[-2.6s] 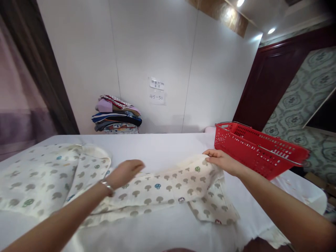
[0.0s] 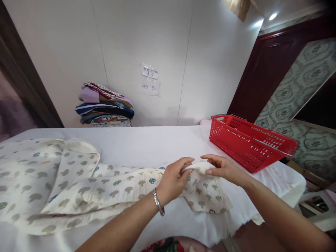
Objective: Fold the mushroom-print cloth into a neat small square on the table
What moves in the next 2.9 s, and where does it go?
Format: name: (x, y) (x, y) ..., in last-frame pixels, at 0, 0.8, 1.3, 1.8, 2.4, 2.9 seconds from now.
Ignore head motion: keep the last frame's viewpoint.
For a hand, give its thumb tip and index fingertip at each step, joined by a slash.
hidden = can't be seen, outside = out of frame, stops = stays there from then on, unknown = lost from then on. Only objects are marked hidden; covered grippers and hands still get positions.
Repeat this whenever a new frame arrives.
cream mushroom-print cloth: (121, 188) (119, 190) (155, 190) (151, 191) (123, 189) (117, 189)
left hand: (190, 170)/(194, 162) (191, 170)/(196, 165) (154, 177)/(156, 165) (137, 188)/(140, 180) (173, 181)/(173, 175) (163, 175)/(160, 182)
right hand: (207, 172)/(201, 160) (204, 164)/(204, 167) unknown

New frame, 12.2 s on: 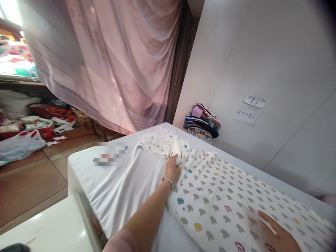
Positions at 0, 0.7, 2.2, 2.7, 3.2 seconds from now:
cream mushroom-print cloth: (231, 200) (223, 180) (227, 196) (229, 193) (230, 194)
left hand: (177, 166)/(178, 155) (171, 155)/(171, 153) (183, 162)/(185, 161) (185, 161)/(188, 163) (173, 149)/(172, 153)
right hand: (261, 222)/(254, 211) (183, 155)/(183, 150) (185, 165)/(185, 158) (184, 167)/(183, 157) (180, 171)/(175, 163)

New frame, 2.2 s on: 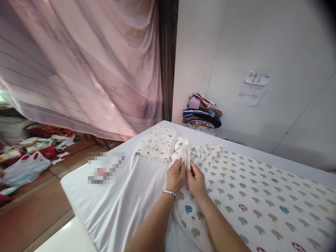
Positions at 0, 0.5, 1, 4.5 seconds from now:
cream mushroom-print cloth: (242, 200) (243, 197) (245, 198) (206, 177)
left hand: (185, 165)/(188, 164) (187, 165)/(190, 167) (171, 153)/(171, 157) (106, 168)/(111, 173)
right hand: (187, 169)/(186, 159) (187, 171)/(184, 159) (183, 177)/(176, 169) (160, 206)/(157, 190)

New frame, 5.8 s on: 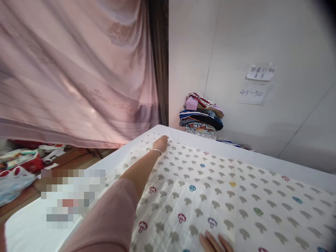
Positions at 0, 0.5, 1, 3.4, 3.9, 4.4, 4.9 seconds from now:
cream mushroom-print cloth: (215, 196) (213, 193) (220, 201) (221, 214) (244, 233) outside outside
left hand: (166, 141)/(168, 140) (166, 134)/(167, 132) (175, 150)/(174, 145) (96, 195)/(92, 195) (165, 150)/(162, 148) outside outside

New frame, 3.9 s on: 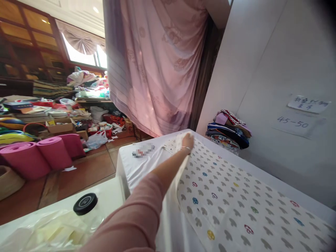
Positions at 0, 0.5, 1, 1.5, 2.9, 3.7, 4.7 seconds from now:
cream mushroom-print cloth: (234, 200) outside outside outside outside outside (257, 234)
left hand: (196, 139)/(194, 138) outside outside (216, 226)/(232, 226) (227, 241)/(241, 245) (224, 246)/(228, 237) (191, 163)/(194, 162)

